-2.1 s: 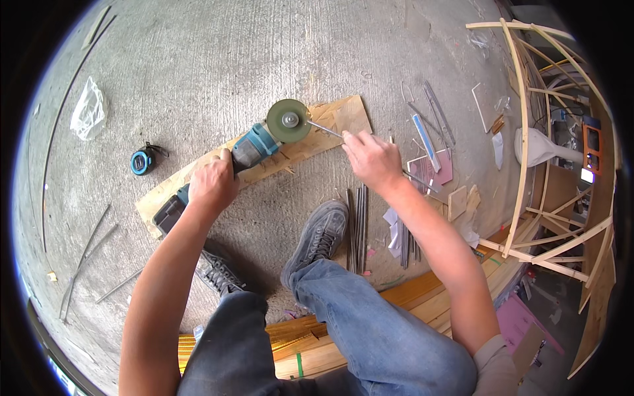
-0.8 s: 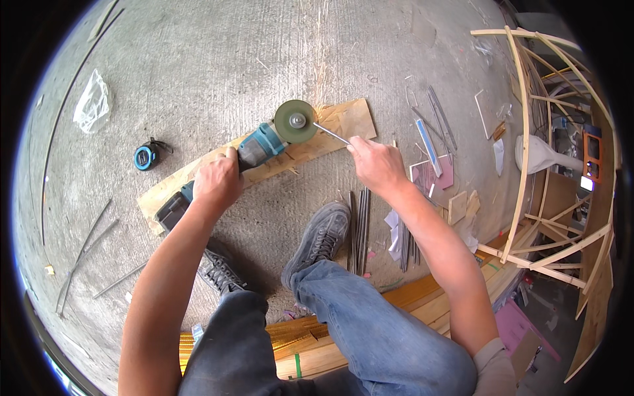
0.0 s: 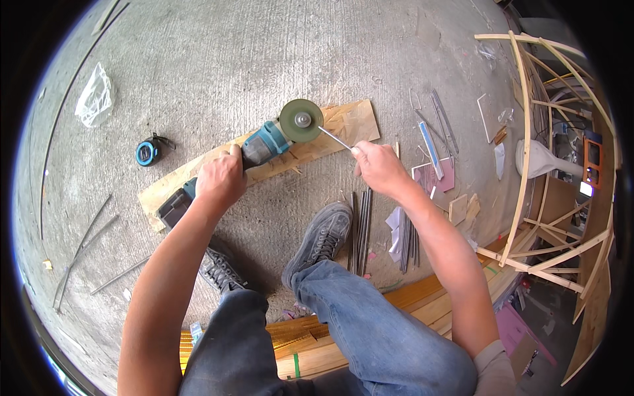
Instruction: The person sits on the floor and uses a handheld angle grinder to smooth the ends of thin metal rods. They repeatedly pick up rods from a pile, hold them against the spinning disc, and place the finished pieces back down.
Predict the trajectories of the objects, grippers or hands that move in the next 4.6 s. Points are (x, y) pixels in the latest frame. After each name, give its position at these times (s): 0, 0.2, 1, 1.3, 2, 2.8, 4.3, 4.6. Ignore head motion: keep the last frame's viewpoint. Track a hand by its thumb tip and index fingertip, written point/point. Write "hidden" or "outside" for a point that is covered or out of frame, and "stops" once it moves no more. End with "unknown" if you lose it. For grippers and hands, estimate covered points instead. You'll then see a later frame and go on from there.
thin metal rod: (379, 168) (378, 171) (376, 177) (381, 170) (390, 104) (455, 112) (380, 162) (381, 155)
right hand: (354, 149)/(357, 158) (353, 150)/(353, 160) (354, 150)/(349, 162) (352, 152)/(357, 155) (361, 111)/(358, 112) (463, 109)/(458, 95) (358, 146)/(357, 134) (358, 142)/(352, 131)

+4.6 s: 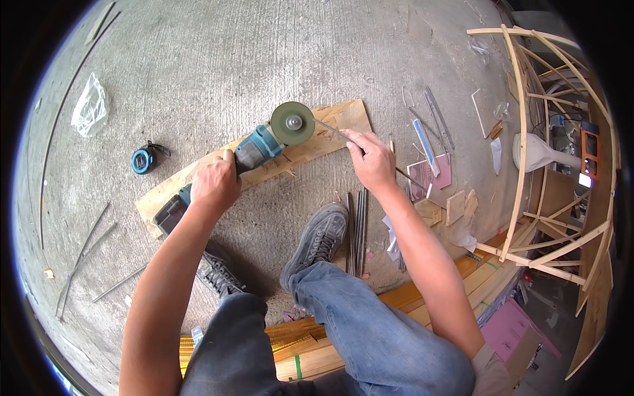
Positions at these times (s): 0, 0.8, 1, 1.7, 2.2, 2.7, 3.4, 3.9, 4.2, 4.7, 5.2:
thin metal rod: (374, 154) (371, 157) (373, 159) (373, 163) (373, 163) (376, 163) (376, 161) (375, 163) (376, 165) (369, 173) (402, 227)
right hand: (350, 142)/(344, 132) (348, 144)/(339, 135) (349, 145)/(341, 135) (349, 147)/(344, 137) (351, 148)/(343, 137) (348, 146)/(346, 138) (349, 147)/(349, 143) (348, 148)/(347, 144) (348, 147)/(345, 149) (351, 148)/(345, 156) (386, 217)/(391, 211)

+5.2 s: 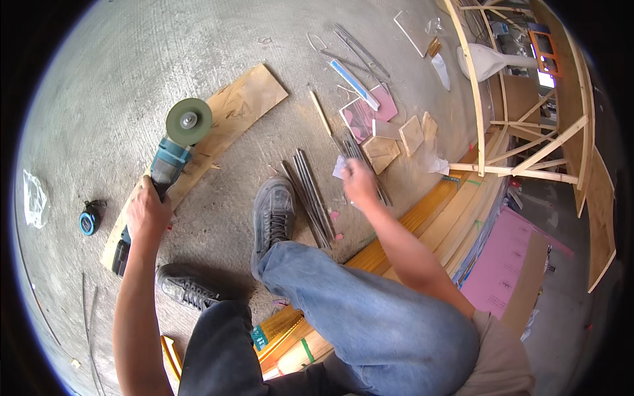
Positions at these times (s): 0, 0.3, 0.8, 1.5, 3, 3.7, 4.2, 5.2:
thin metal rod: hidden (320, 198) (350, 185) (286, 120) (290, 106) (289, 115) stops
right hand: (337, 170)/(342, 162) (310, 186)/(315, 182) (340, 165)/(338, 163) (257, 120)/(253, 110) (265, 110)/(251, 105) (264, 113)/(249, 108) (259, 113)/(254, 107) (257, 110)/(264, 107)

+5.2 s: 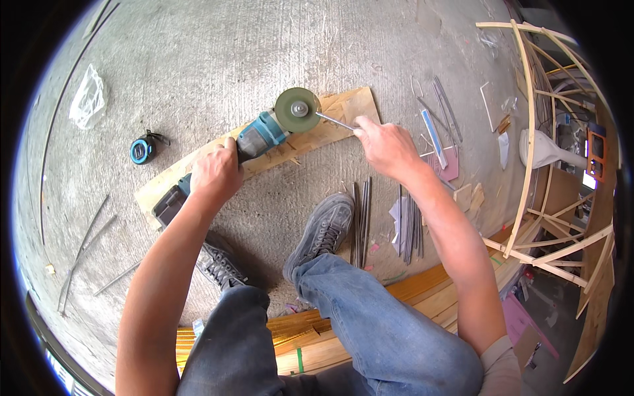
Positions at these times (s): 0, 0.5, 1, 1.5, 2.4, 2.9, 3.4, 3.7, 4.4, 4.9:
thin metal rod: (386, 148) (388, 148) (388, 148) (393, 149) (388, 176) (401, 165) (385, 140) stops
right hand: (360, 130)/(365, 129) (357, 135)/(365, 131) (355, 133)/(364, 133) (366, 133)/(366, 139) (378, 170)/(386, 168) (393, 155)/(396, 150) (370, 132)/(368, 120) (367, 129)/(360, 118) (367, 130)/(357, 121) (367, 133)/(356, 123)

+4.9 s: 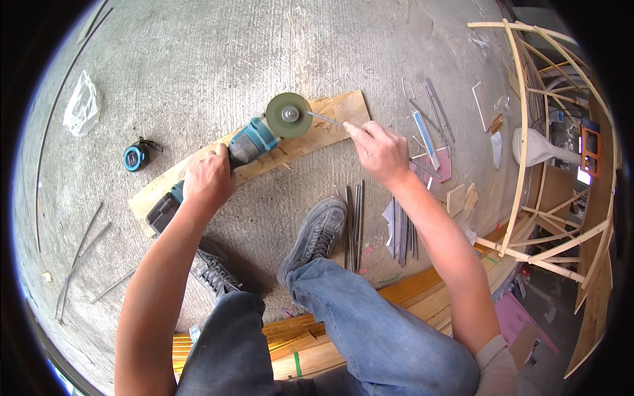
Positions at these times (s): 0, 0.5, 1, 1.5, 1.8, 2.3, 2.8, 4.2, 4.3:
thin metal rod: (376, 142) (376, 146) (376, 152) (374, 155) (373, 157) (375, 158) (369, 160) (383, 151) (382, 151)
right hand: (358, 136)/(347, 127) (356, 138)/(347, 126) (353, 142)/(348, 131) (351, 144)/(346, 132) (349, 143)/(347, 134) (351, 143)/(351, 140) (350, 145)/(351, 142) (352, 137)/(361, 139) (352, 137)/(361, 138)

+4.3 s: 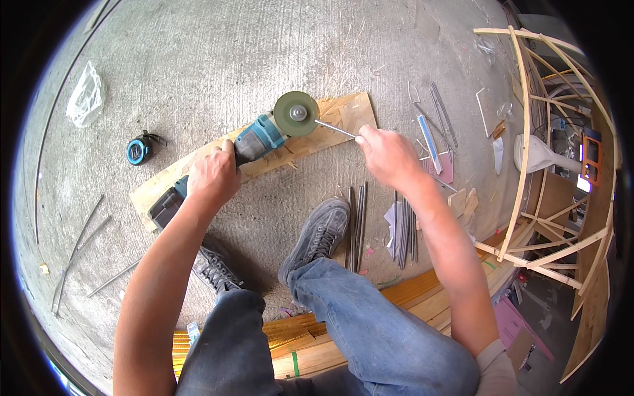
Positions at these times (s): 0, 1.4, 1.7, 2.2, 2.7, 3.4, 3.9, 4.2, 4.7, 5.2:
thin metal rod: hidden (358, 228) (370, 225) (370, 166) (375, 148) (377, 153) (377, 156) (375, 158) (374, 161) (371, 165)
right hand: (358, 138)/(366, 140) (356, 216)/(359, 215) (369, 216)/(373, 212) (356, 151)/(356, 147) (356, 139)/(353, 129) (355, 142)/(349, 133) (357, 144)/(350, 133) (356, 144)/(351, 134) (354, 146)/(351, 138) (353, 147)/(352, 142)

